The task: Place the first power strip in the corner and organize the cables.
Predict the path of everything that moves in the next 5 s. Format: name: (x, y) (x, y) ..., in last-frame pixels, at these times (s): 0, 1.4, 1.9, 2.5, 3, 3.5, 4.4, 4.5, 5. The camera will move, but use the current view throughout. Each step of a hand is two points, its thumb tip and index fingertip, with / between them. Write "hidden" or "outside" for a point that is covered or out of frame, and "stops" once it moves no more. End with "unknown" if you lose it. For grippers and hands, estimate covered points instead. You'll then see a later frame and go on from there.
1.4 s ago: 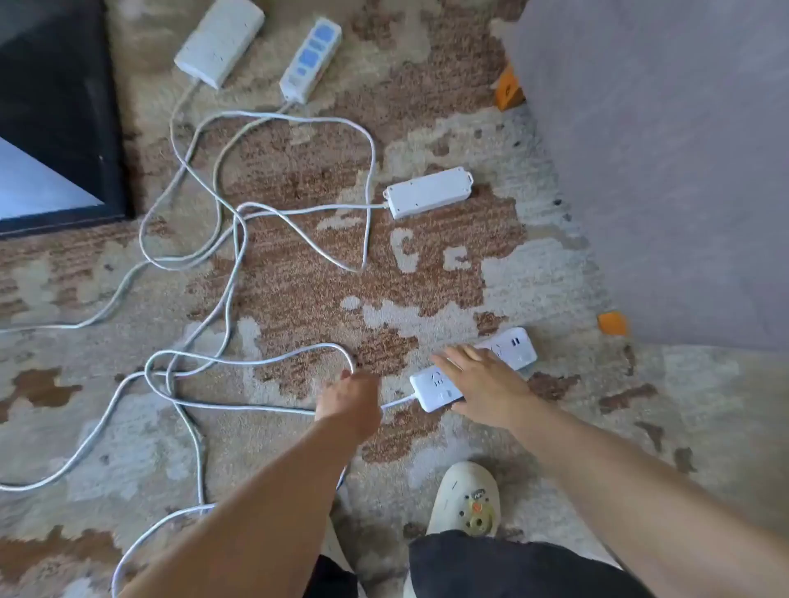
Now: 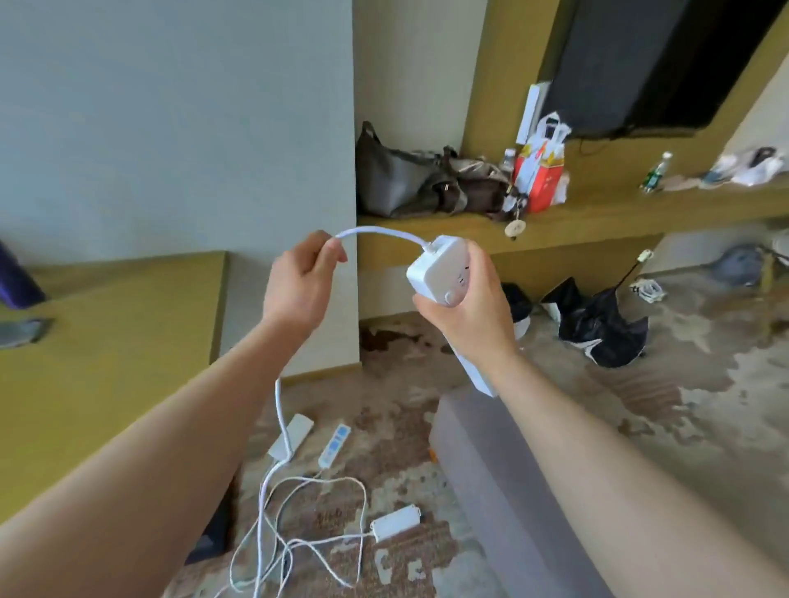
white power strip with USB ports: (459, 308) (376, 200) (362, 175) (380, 299) (380, 327) (367, 335) (369, 327) stops
long white power cord: (284, 358) (293, 255) (297, 240) (356, 347) (353, 388) (354, 398) (355, 391) (354, 391) (353, 371)
left hand: (332, 242)/(339, 265) (289, 255)/(294, 270) (297, 242)/(305, 257) (349, 349)/(353, 355) (369, 367)/(372, 371) (369, 376)/(374, 378) (371, 372)/(373, 375) (370, 370)/(372, 374) (350, 380)/(356, 383)
right hand: (415, 296)/(449, 251) (352, 241)/(342, 220) (338, 228)/(321, 214) (381, 335)/(366, 332) (385, 344)/(370, 349) (378, 358)/(363, 352) (379, 373)/(372, 375) (374, 371)/(374, 373) (365, 361)/(364, 359)

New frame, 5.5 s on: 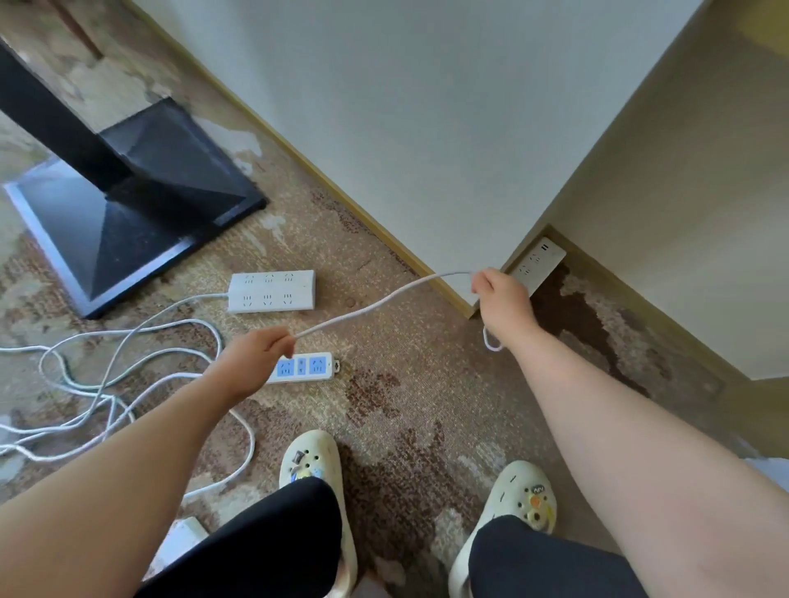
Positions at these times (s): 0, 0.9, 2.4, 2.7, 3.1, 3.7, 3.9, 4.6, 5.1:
long white power cord: (376, 305) (457, 310) (450, 306) (441, 305) (426, 293) (444, 278) (438, 284) (451, 298) (461, 291)
left hand: (290, 338)/(288, 362) (429, 350)/(431, 376) (427, 323)/(424, 338) (423, 321)/(415, 338) (362, 286)/(367, 307) (369, 316)/(375, 332) (413, 333)/(417, 351) (378, 376)/(382, 390) (395, 398)/(394, 407)
right hand: (478, 274)/(472, 296) (463, 291)/(450, 313) (450, 301)/(446, 323) (442, 301)/(443, 325) (432, 295)/(430, 329) (449, 285)/(445, 311) (443, 291)/(433, 315) (444, 288)/(435, 308) (457, 274)/(449, 295)

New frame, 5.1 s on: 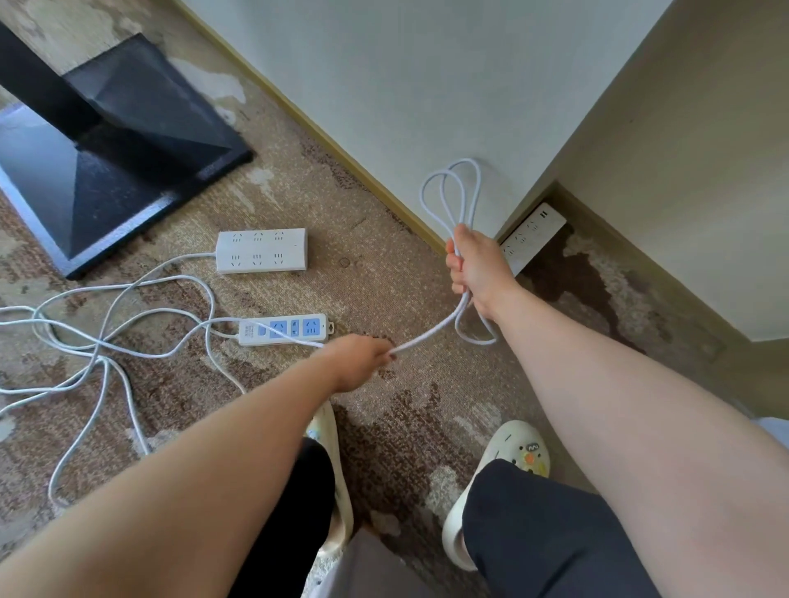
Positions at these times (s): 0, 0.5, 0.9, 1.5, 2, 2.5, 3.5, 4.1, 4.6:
long white power cord: (462, 247) (446, 242) (434, 275) (451, 266) (446, 260) (440, 249) (460, 244) (470, 243) (439, 271)
left hand: (392, 358)/(390, 368) (399, 338)/(382, 352) (418, 312)/(411, 328) (330, 305)/(331, 321) (345, 271)/(351, 286) (413, 275)/(419, 295) (390, 344)/(382, 361) (358, 339)/(345, 361) (427, 285)/(418, 301)
right hand: (458, 227)/(449, 250) (439, 226)/(434, 251) (422, 260)/(420, 284) (446, 254)/(443, 279) (435, 245)/(439, 276) (442, 238)/(432, 270) (442, 228)/(438, 249) (449, 234)/(450, 250) (417, 255)/(420, 280)

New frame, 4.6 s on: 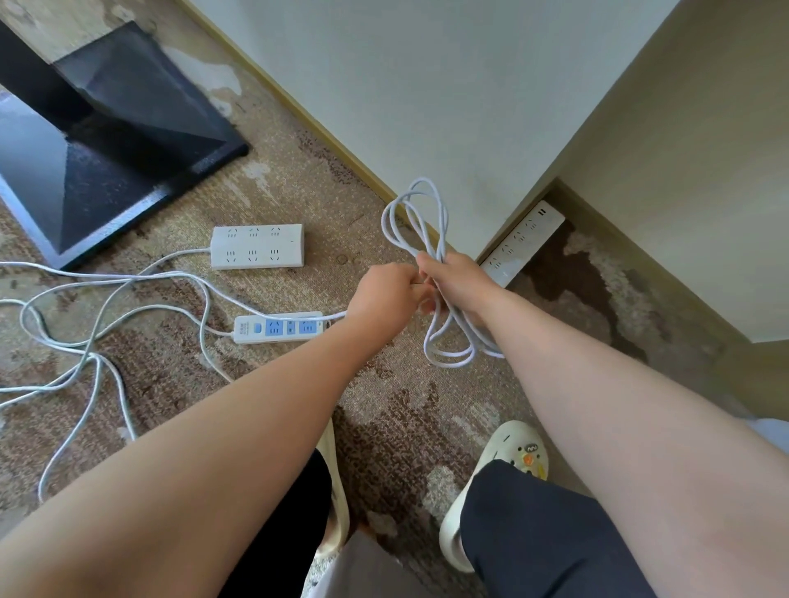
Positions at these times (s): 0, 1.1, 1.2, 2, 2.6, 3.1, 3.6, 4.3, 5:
long white power cord: (439, 269) (470, 255) (479, 255) (443, 250) (464, 245) (490, 240) (448, 287) (431, 283) (473, 267)
left hand: (427, 284)/(417, 300) (316, 294)/(317, 311) (296, 303)/(297, 319) (427, 273)/(424, 287) (394, 334)/(380, 349) (298, 350)/(294, 365) (434, 299)/(416, 309) (383, 248)/(376, 272) (355, 281)/(354, 302)
right hand: (416, 252)/(419, 279) (454, 238)/(456, 267) (465, 231)/(466, 262) (422, 251)/(426, 268) (445, 223)/(440, 244) (476, 221)/(483, 244) (420, 272)/(426, 291) (400, 295)/(417, 306) (449, 243)/(451, 269)

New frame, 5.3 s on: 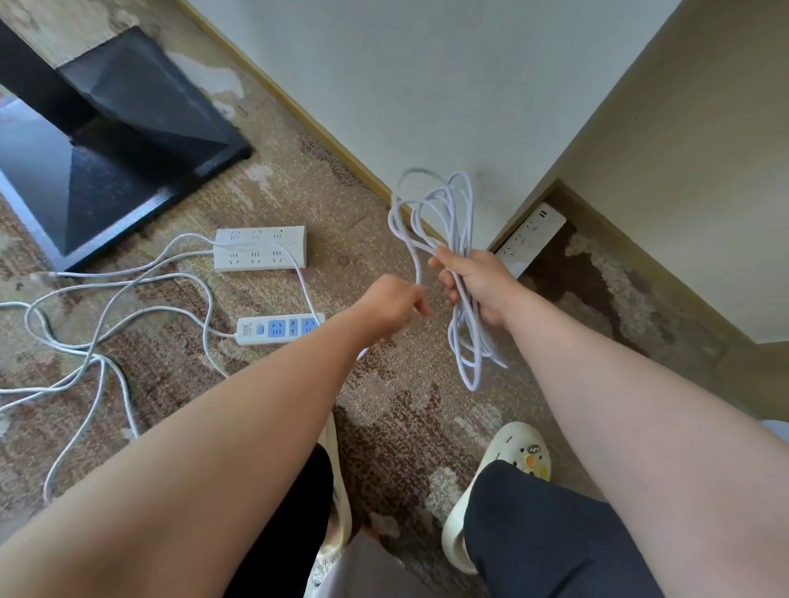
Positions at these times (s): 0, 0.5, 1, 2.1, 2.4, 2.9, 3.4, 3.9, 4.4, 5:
long white power cord: (456, 271) (449, 272) (471, 259) (479, 253) (501, 240) (451, 276) (464, 274) (455, 281) (479, 267) (463, 279)
left hand: (417, 297)/(423, 320) (435, 285)/(434, 311) (362, 332)/(366, 344) (421, 365)/(408, 375) (309, 365)/(300, 383) (448, 308)/(444, 324) (398, 283)/(387, 299) (363, 251)/(359, 271) (374, 245)/(378, 264) (423, 279)/(425, 291)
right hand: (434, 251)/(430, 269) (424, 265)/(426, 278) (447, 252)/(446, 254) (461, 239)/(464, 244) (488, 230)/(487, 236) (427, 274)/(432, 283) (441, 263)/(445, 273) (422, 279)/(432, 287) (459, 245)/(459, 260) (425, 256)/(435, 273)

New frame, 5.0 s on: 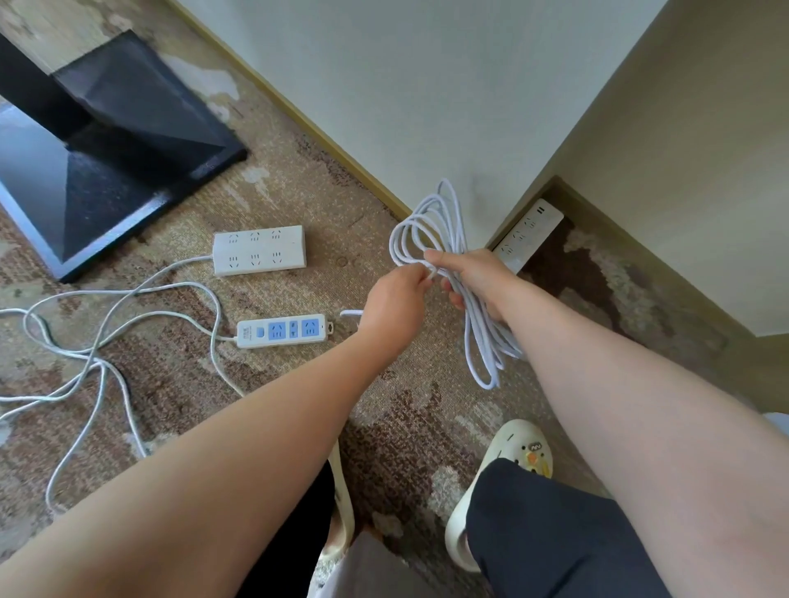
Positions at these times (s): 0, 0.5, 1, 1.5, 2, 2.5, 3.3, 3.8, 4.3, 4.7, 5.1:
long white power cord: (461, 277) (483, 266) (486, 255) (476, 274) (493, 284) (519, 313) (570, 310) (555, 275) (556, 268) (554, 267) (543, 266)
left hand: (420, 278)/(423, 290) (410, 317)/(409, 331) (394, 325)/(400, 339) (395, 319)/(398, 315) (450, 294)/(471, 280) (492, 311)/(482, 299) (545, 331)/(534, 296) (511, 303)/(510, 265) (497, 308)/(510, 276) (484, 300)/(517, 267) (340, 334)/(355, 323)
right hand: (422, 255)/(433, 272) (449, 251)/(454, 262) (462, 249)/(469, 256) (453, 270)/(455, 273) (465, 277)/(465, 281) (491, 295)/(486, 307) (560, 302)/(560, 300) (548, 252)/(562, 257) (531, 286)/(554, 266) (557, 282)/(554, 262) (431, 311)/(420, 318)

